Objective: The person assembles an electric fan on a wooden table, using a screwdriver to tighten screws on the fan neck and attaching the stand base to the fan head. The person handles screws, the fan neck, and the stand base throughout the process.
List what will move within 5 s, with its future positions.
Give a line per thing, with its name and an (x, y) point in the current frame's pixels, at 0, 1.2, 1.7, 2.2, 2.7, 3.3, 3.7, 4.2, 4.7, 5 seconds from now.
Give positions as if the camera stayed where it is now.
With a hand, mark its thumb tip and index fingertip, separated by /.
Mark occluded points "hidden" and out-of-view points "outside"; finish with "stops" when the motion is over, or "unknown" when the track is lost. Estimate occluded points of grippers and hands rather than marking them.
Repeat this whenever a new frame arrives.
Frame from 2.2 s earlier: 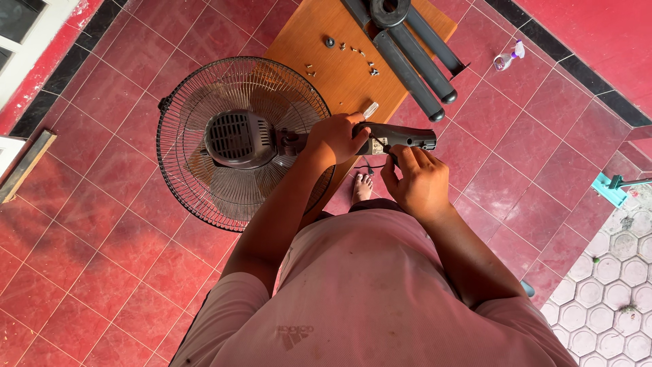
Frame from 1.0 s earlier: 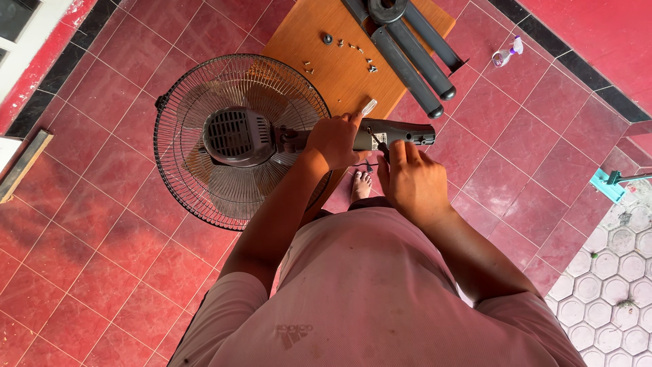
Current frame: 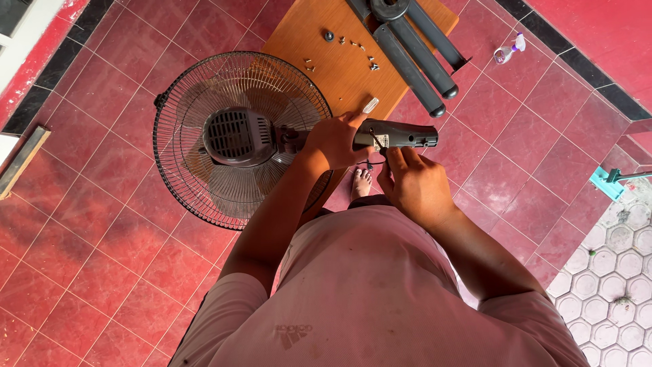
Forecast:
left hand: (371, 149)/(362, 112) (366, 121)/(353, 126) stops
right hand: (388, 165)/(392, 154) (380, 166)/(386, 155) (376, 154)/(395, 161) (390, 167)/(393, 152) (381, 163)/(392, 158) (391, 172)/(391, 155) (389, 169)/(392, 151) (384, 168)/(387, 147) (389, 172)/(390, 149) (379, 167)/(395, 160)

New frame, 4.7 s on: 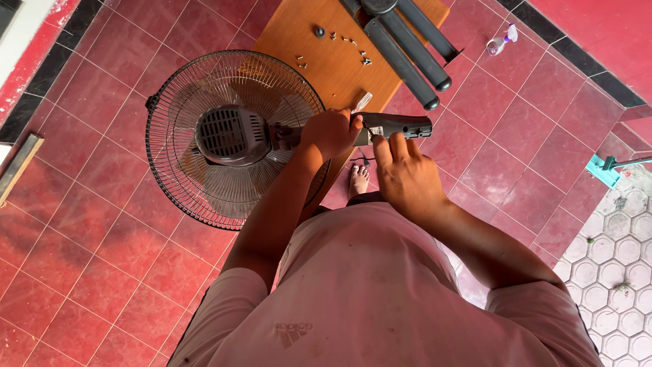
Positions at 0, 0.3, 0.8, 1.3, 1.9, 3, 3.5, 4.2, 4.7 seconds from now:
right hand: (384, 166)/(383, 143) (374, 161)/(390, 154) (379, 156)/(394, 149) (386, 156)/(389, 143) (376, 155)/(384, 143) (369, 154)/(383, 144) (382, 153)/(389, 141) (385, 171)/(381, 154) (382, 163)/(380, 150)

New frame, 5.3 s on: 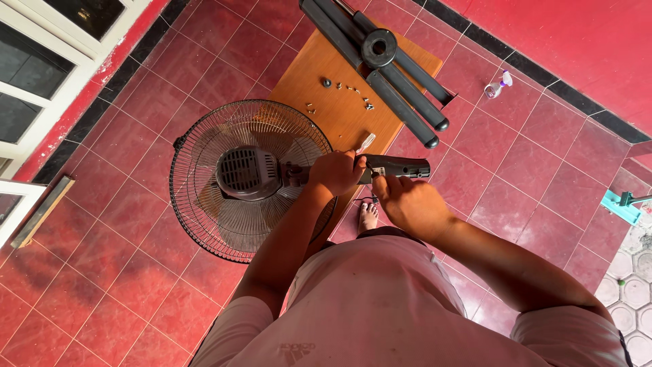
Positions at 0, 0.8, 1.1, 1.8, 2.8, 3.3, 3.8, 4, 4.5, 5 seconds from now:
black-handled screwdriver: (376, 176) (380, 177) (376, 176) (378, 175) (380, 175) (384, 177) (384, 178) (379, 183) (382, 179) (386, 184)
right hand: (386, 196)/(387, 182) (387, 197)/(389, 185) (387, 198)/(387, 188) (387, 195)/(386, 184) (394, 195)/(390, 179) (389, 193)/(397, 178) (390, 191)/(401, 184) (391, 205)/(388, 191) (394, 203)/(393, 189) (387, 197)/(401, 187)

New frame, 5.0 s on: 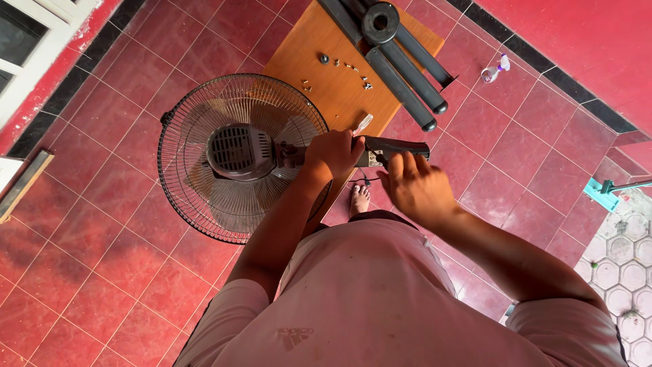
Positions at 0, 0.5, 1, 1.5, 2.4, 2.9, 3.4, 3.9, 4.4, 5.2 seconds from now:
black electric fan head with neck: (262, 155) (260, 157) (262, 156) (263, 159) (262, 157) (262, 158) (262, 157) (268, 150) (259, 159) (257, 175)
black-handled screwdriver: (383, 161) (380, 165) (379, 165) (379, 163) (373, 164) (374, 167) (375, 169) (396, 186) (395, 164) (343, 95)
small metal screw: (308, 88) (308, 88) (308, 88) (308, 88) (308, 88) (308, 88) (308, 88) (308, 88) (308, 88) (316, 106)
left hand: (362, 139)/(349, 147) (363, 139)/(349, 143) (364, 138)/(354, 141) (362, 138)/(349, 145) (362, 141)/(348, 146) (362, 140)/(350, 146) (361, 140)/(351, 146) (365, 141)/(357, 133) (362, 156)/(346, 158) (353, 138)/(339, 151)
right hand: (383, 174)/(398, 164) (380, 177)/(391, 170) (377, 178)/(389, 178) (377, 176)/(392, 177) (376, 181)/(385, 175) (379, 186)/(381, 180) (381, 189)/(378, 173) (383, 188)/(393, 182) (380, 160)/(384, 151) (320, 109)/(303, 98)

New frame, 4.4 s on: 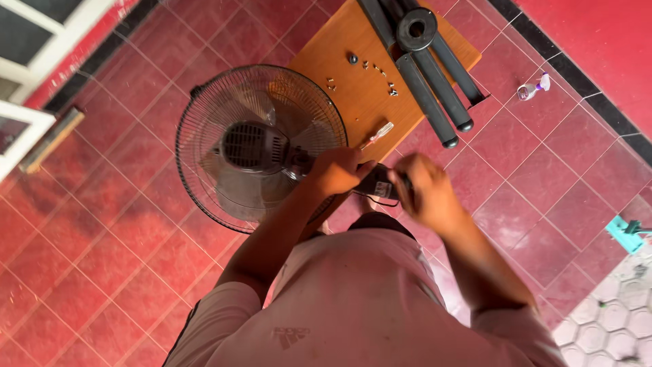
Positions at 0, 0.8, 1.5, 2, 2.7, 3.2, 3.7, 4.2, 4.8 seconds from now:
black electric fan head with neck: (271, 151) (266, 167) (270, 161) (268, 149) (272, 148) (267, 149) stops
black-handled screwdriver: (405, 183) (365, 97) (366, 100) (435, 98) (445, 157) (440, 156) (463, 159) (445, 176) (435, 174)
small metal screw: (333, 87) (337, 105) (339, 116) hidden hidden hidden hidden hidden hidden
left hand: (374, 164)/(357, 163) (368, 145)/(352, 156) (371, 140)/(360, 142) (387, 178)/(378, 132) (384, 161)/(382, 126) (400, 158)/(400, 140) (398, 156)/(397, 141) stops
right hand: (391, 176)/(396, 168) (339, 107)/(324, 94) (341, 119)/(335, 110) (411, 103)/(414, 99) (425, 150)/(429, 144) (419, 157)/(420, 150) (453, 151)/(446, 152) (436, 176)/(445, 170) (425, 171)/(435, 168)

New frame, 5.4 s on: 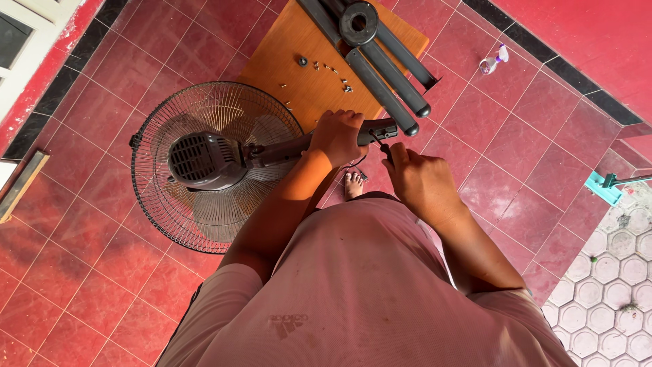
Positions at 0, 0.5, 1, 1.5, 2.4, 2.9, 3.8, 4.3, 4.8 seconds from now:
right hand: (384, 161)/(398, 157) (391, 147)/(406, 145) (390, 158)/(396, 147) (384, 151)/(400, 148) (385, 157)/(386, 148) (386, 156)/(397, 154) (381, 157)/(394, 150) (393, 166)/(396, 148) (387, 161)/(395, 152)

